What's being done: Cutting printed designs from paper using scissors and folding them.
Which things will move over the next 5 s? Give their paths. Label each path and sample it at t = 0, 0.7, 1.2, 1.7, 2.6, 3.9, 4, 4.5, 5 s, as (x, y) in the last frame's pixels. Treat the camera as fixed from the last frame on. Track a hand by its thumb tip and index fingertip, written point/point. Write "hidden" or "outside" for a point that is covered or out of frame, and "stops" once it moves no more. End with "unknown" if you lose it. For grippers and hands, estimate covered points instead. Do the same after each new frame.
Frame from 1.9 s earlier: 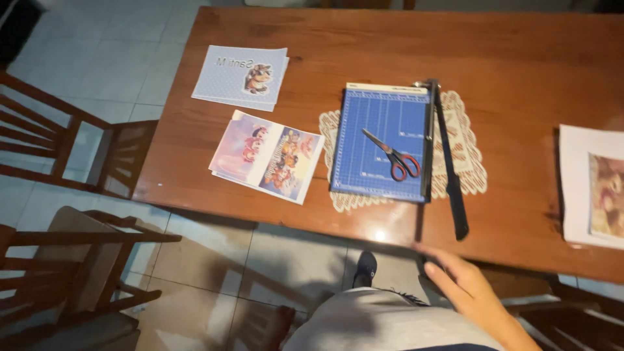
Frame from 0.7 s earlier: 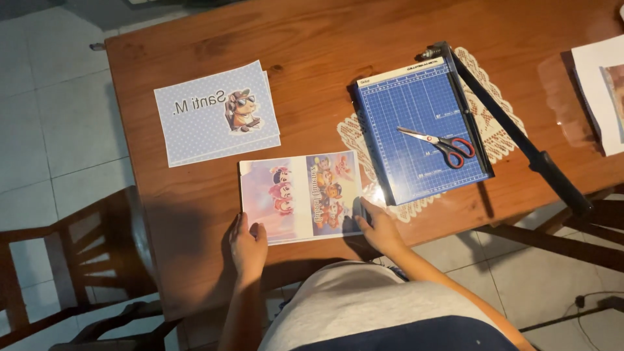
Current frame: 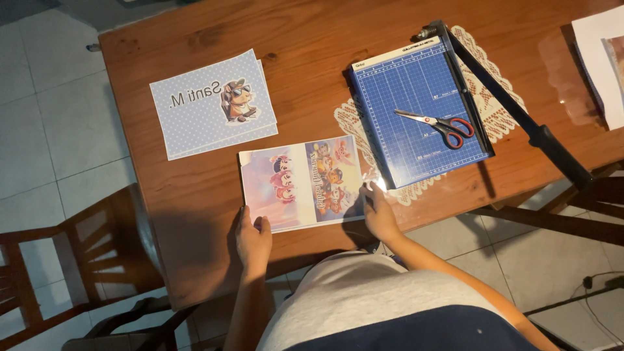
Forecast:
scissors with red and black handles: (439, 125) (439, 125) (439, 125) (429, 124) (376, 233) (370, 239) (369, 239) (368, 229) (368, 223)
printed sheet with pink cartoon girls design: (302, 183) (300, 182) (300, 196) (249, 174) (216, 144) (217, 155) (216, 154) (236, 149) (242, 148)
left hand: (263, 219)/(245, 207) (268, 229)/(272, 236) (274, 235)/(279, 227) (242, 239)/(243, 236) (233, 264)/(230, 263) (235, 275)/(210, 270) (236, 275)/(206, 269) (241, 268)/(217, 263) (247, 267)/(223, 255)
right hand: (366, 207)/(372, 182) (351, 192)/(350, 190) (368, 185)/(363, 187) (444, 130)/(444, 121) (384, 277)/(383, 253) (377, 284)/(394, 255) (376, 283)/(394, 255) (375, 268)/(388, 254) (369, 252)/(398, 244)

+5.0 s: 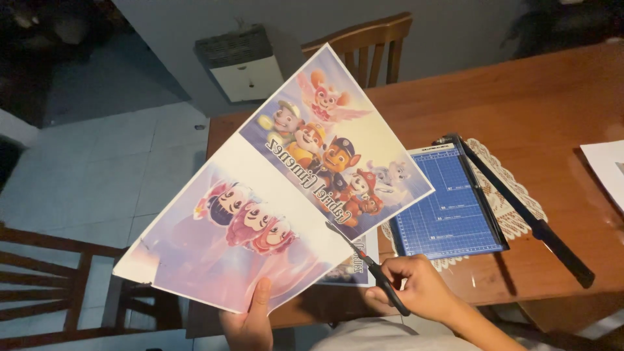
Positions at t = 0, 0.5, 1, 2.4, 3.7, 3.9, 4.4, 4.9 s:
scissors with red and black handles: (370, 265) (369, 262) (368, 261) (371, 254) (371, 247) (366, 253) (350, 261) (367, 249)
printed sheet with pink cartoon girls design: (285, 193) (295, 198) (307, 214) (327, 223) (320, 254) (316, 259) (317, 278) (297, 257)
left hand: (266, 281)/(250, 269) (274, 285)/(261, 276) (282, 293)/(263, 275) (297, 301)/(284, 284) (314, 307)/(308, 296) (317, 307)/(317, 300) (318, 309)/(318, 304) (299, 292)/(298, 283)
right hand: (367, 291)/(395, 291) (365, 282)/(394, 289) (367, 283)/(387, 288) (382, 278)/(390, 280) (362, 261)/(385, 263) (365, 262)/(381, 264) (351, 272)/(359, 281) (386, 259)/(386, 255)

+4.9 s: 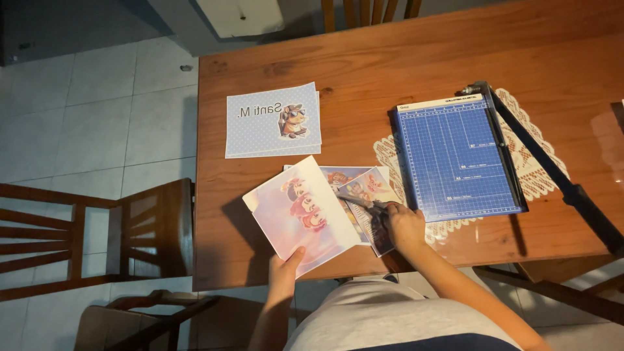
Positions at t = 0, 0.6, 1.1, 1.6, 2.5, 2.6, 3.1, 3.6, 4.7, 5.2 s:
scissors with red and black handles: (372, 207) (383, 212) (383, 212) (383, 212) (362, 202) (361, 204) (388, 173) (448, 171) (456, 185) (456, 185)
printed sheet with pink cartoon girls design: (301, 214) (353, 237) (334, 257) (337, 275) hidden hidden hidden hidden hidden hidden
small Paw Patrol cutout: (371, 203) (371, 203) (371, 203) (371, 203) (371, 203) (371, 203) (371, 203) (371, 203) (322, 208) (332, 211)
blue Santi M. printed sheets: (273, 121) (273, 121) (273, 121) (273, 121) (273, 121) (273, 121) (259, 111) (237, 82) stops
left hand: (303, 249)/(302, 240) (346, 261)/(363, 250) (350, 275)/(341, 267) (342, 292)/(337, 291) unknown
right hand: (391, 217)/(391, 212) (350, 233)/(347, 210) (350, 271)/(328, 251) (340, 272)/(346, 276) (375, 217)/(376, 200) (373, 215)/(374, 203) (394, 194)/(401, 186) (449, 189)/(458, 184) (351, 190)/(351, 178) (392, 218)/(397, 201)

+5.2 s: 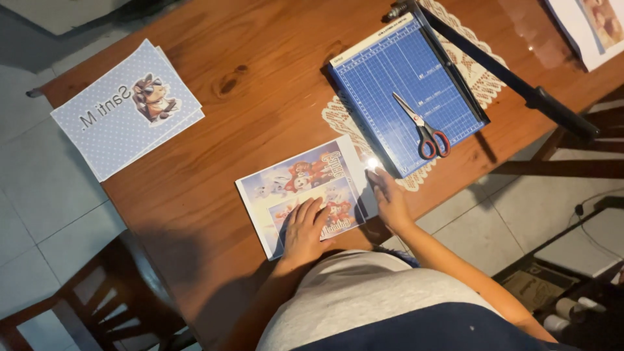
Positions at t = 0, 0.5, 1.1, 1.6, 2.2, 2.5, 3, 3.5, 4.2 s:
small Paw Patrol cutout: (317, 213) (311, 210) (311, 210) (311, 210) (311, 210) (311, 210) (311, 210) (305, 209) (303, 212)
left hand: (333, 241)/(329, 209) (324, 227)/(345, 210) (332, 236)/(337, 211) (332, 234)/(336, 210) (333, 235)/(336, 210) (337, 235)/(336, 210) (339, 230)/(334, 209) (327, 221)/(327, 209) (334, 228)/(333, 204)
right hand: (378, 190)/(375, 170) (390, 193)/(383, 192) (392, 193)/(385, 195) (391, 192)/(385, 196) (393, 192)/(386, 199) (383, 196)/(375, 201) (366, 201)/(369, 206) (358, 218)/(361, 205) (356, 216)/(358, 204)

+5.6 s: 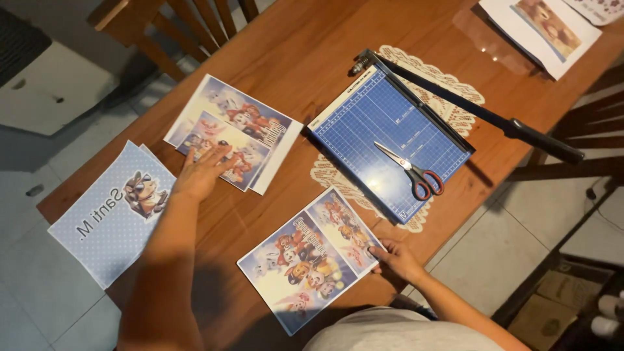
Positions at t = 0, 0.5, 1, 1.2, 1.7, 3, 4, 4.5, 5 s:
scissors with red and black handles: (412, 171) (412, 171) (412, 171) (407, 170) (406, 167) (452, 256) outside (464, 331) (457, 320)
small Paw Patrol cutout: (223, 149) (231, 161) stops
large Paw Patrol print with wide white margin: (237, 127) (247, 143) stops
two-panel Paw Patrol printed sheet: (312, 259) (323, 236) (295, 262) (283, 274) (300, 324) (283, 345) outside outside (310, 336)
left hand: (214, 169)/(237, 158) (251, 278)/(246, 263) (285, 321)/(282, 314) (281, 340)/(274, 332) outside outside outside outside outside
right hand: (369, 248)/(368, 250) (402, 235)/(396, 243) (407, 212)/(401, 207) (429, 184)/(432, 170) (414, 186)/(426, 176) (469, 289)/(453, 273) outside outside/(491, 350) outside/(482, 343)

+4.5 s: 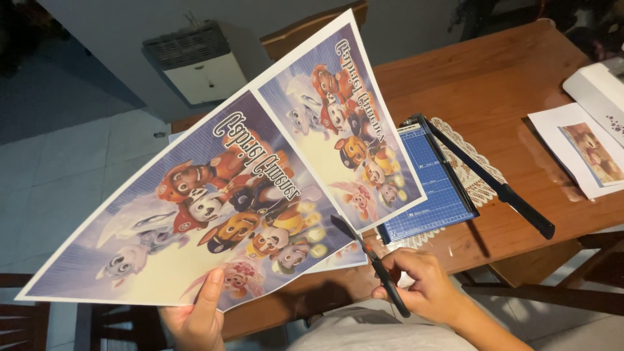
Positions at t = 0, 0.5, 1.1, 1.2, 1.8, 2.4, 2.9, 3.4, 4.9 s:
scissors with red and black handles: (373, 261) (374, 257) (379, 252) (379, 250) (377, 245) (377, 252) (358, 250) (351, 266) (443, 196)
two-panel Paw Patrol printed sheet: (252, 190) (274, 201) (297, 215) (297, 218) (300, 231) (305, 245) (306, 259) (273, 263) hidden
narrow Paw Patrol cutout: hidden hidden hidden hidden hidden hidden hidden (354, 226) (402, 200)
left hand: (219, 272)/(181, 248) (235, 270)/(213, 250) (256, 272)/(239, 252) (260, 272)/(246, 255) (273, 277)/(267, 264) (282, 281)/(282, 272) (287, 282)/(288, 271) (264, 283)/(267, 282) unknown
right hand: (373, 294)/(385, 279) (369, 284)/(382, 275) (375, 276)/(387, 271) (382, 275)/(399, 277) (381, 261)/(386, 270) (373, 257)/(382, 264) (353, 245)/(363, 261) (357, 269)/(357, 274) (470, 226)/(464, 214)

